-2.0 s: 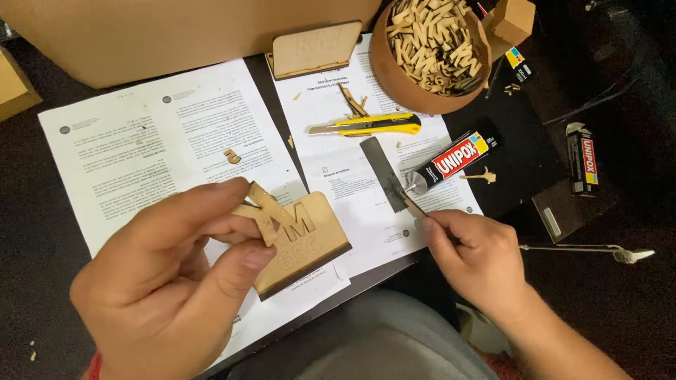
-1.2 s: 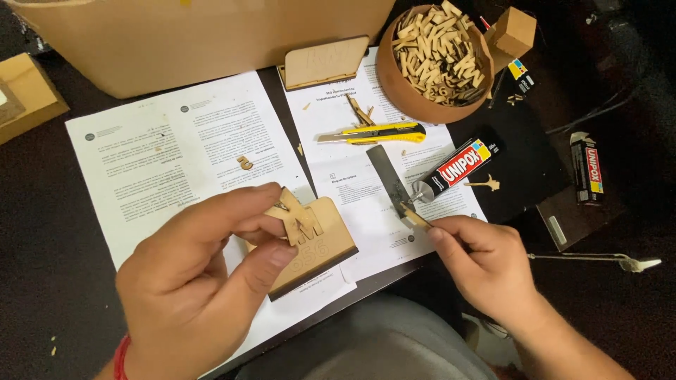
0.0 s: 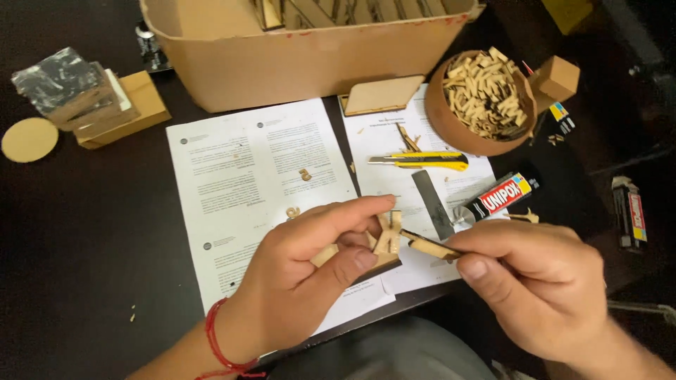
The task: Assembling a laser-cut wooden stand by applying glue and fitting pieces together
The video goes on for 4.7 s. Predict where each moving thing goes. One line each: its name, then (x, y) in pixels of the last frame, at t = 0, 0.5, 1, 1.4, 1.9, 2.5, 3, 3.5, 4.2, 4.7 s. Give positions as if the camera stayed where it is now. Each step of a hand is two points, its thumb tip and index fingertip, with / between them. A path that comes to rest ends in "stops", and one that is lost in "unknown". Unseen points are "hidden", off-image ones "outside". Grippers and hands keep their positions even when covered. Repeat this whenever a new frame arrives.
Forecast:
wooden letter K: (388, 232) (381, 225) (381, 227) (381, 230) (383, 231) (380, 228) (385, 229) (384, 237) (383, 246) (381, 224)
thin wooden glue stick: (431, 247) (414, 231) (413, 233) (419, 234) (418, 234) (416, 241) (406, 260) (414, 264) (422, 251) (449, 243)
left hand: (370, 250)/(389, 207) (361, 239)/(385, 201) (362, 241)/(382, 200) (363, 242)/(384, 204) (361, 243)/(388, 206) (359, 240)/(385, 204) (365, 246)/(387, 207) (379, 266)/(414, 244) (376, 251)/(398, 224) (362, 239)/(384, 206)
right hand: (465, 264)/(454, 245) (442, 246)/(435, 237) (445, 244)/(435, 241) (453, 245)/(442, 249) (452, 244)/(443, 253) (448, 250)/(437, 256) (433, 270)/(425, 275) (430, 266)/(420, 267) (450, 259)/(443, 262) (476, 255)/(466, 250)

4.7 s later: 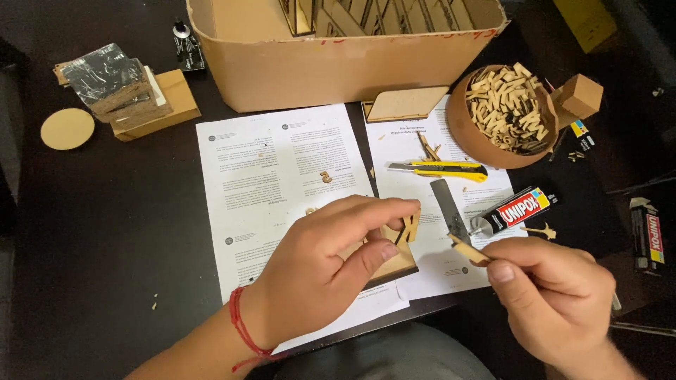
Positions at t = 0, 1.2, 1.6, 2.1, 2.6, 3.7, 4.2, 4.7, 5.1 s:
wooden letter K: (408, 227) (412, 232) (412, 230) (421, 242) (421, 242) (369, 237) (370, 238) (367, 236) (364, 235)
thin wooden glue stick: (469, 251) (447, 247) (470, 238) (513, 237) (514, 236) (476, 271) (479, 273) stops
left hand: (388, 240)/(411, 209) (395, 248)/(415, 213) (393, 243)/(415, 208) (405, 253)/(427, 220) (405, 252)/(428, 220) (367, 248)/(362, 226) (370, 252)/(367, 221) (369, 253)/(366, 222) (362, 247)/(363, 216)
right hand: (497, 264)/(485, 259) (452, 261)/(448, 271) (468, 258)/(455, 257) (465, 245)/(452, 237) (457, 239)/(431, 230) (437, 252)/(425, 241) (437, 254)/(426, 245) stops

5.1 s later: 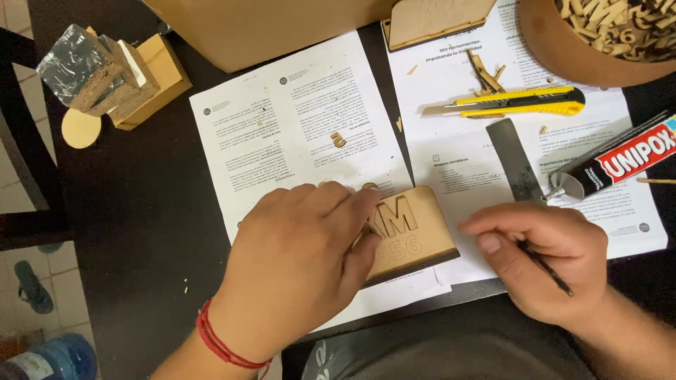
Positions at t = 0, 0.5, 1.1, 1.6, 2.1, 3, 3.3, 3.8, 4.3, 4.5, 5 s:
thin wooden glue stick: (546, 269) (539, 270) (531, 268) (529, 270) (529, 272) (528, 269) (526, 269) (530, 269) (485, 274) (476, 296) (418, 274)
left hand: (372, 239)/(373, 197) (372, 236)/(359, 222) (374, 237)/(358, 223) (374, 237)/(360, 222) (377, 241)/(372, 210) (382, 240)/(364, 228) (396, 252)/(376, 221) (346, 209)/(354, 210) (348, 222)/(356, 227) (347, 219)/(344, 223) (312, 246)/(305, 257)
right hand: (484, 238)/(470, 225) (480, 240)/(464, 230) (479, 239)/(462, 229) (477, 240)/(460, 230) (471, 243)/(458, 234) (472, 242)/(459, 232) (471, 242)/(458, 232) (474, 244)/(460, 233) (442, 254)/(428, 233) (442, 261)/(423, 235) (392, 248)/(377, 229)

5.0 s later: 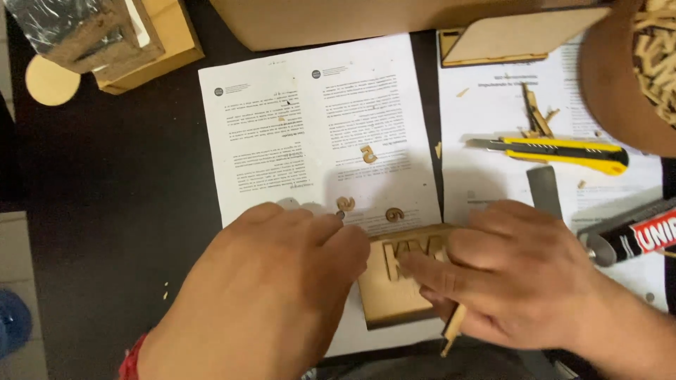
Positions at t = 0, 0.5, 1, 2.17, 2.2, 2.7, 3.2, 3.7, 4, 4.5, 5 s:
wooden letter K: (397, 261) (386, 243) (394, 241) (391, 238) (391, 239) (395, 240) (393, 247) (390, 236) (393, 235) (398, 231) (397, 228)
thin wooden glue stick: (453, 328) (451, 302) hidden (472, 287) (473, 288) (471, 286) (468, 280) (478, 281) (477, 279) (484, 285) (491, 291)
left hand: (330, 272)/(323, 286) (387, 258)/(341, 267) (368, 233)/(358, 272) (363, 236)/(368, 241) (362, 238)/(368, 241) (370, 237)/(371, 241) (377, 242)/(371, 238) (391, 235)/(369, 243) (366, 228)/(366, 251) (390, 230)/(383, 260) (380, 224)/(385, 279)
right hand: (425, 292)/(408, 265) (418, 267)/(405, 254) (424, 256)/(411, 264) (424, 269)/(418, 239) (423, 271)/(416, 238) (425, 267)/(421, 239) (441, 230)/(427, 217) (442, 228)/(432, 220) (442, 224)/(427, 225) (438, 260)/(432, 242) (447, 262)/(435, 247)

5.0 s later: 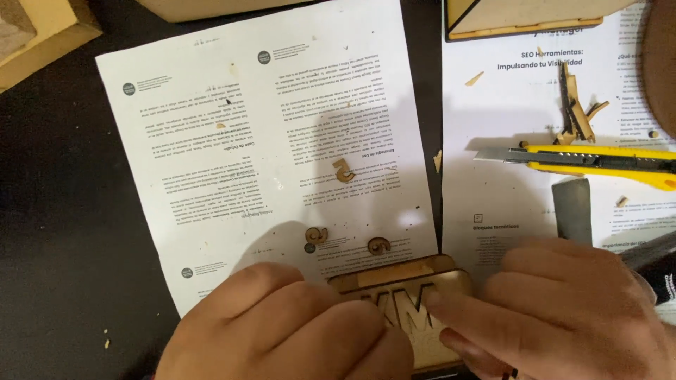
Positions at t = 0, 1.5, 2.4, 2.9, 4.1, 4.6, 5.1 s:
thin wooden glue stick: (510, 374) outside outside outside outside stops
left hand: (357, 294)/(365, 375) (365, 339)/outside (381, 325)/(350, 364) (376, 344)/outside (374, 377)/outside (373, 376)/outside (401, 374)/outside
right hand: (450, 321)/(435, 297) (458, 319)/(443, 286) (443, 314)/(427, 295) (442, 313)/(426, 293) (438, 314)/(425, 294) (440, 317)/(423, 294) (438, 338)/(429, 304)

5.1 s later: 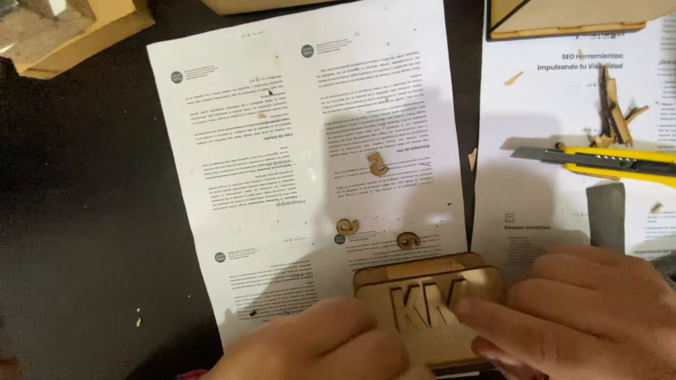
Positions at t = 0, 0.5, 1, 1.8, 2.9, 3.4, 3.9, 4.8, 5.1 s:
left hand: (439, 369)/outside outside/(384, 378) outside/(384, 372) (440, 321)/(411, 357) unknown
right hand: (471, 338)/(462, 304) (468, 323)/(461, 299) (468, 331)/(459, 300) (500, 355)/(467, 337) (488, 351)/(474, 312) (487, 348)/(477, 310) (470, 344)/(456, 298) stops

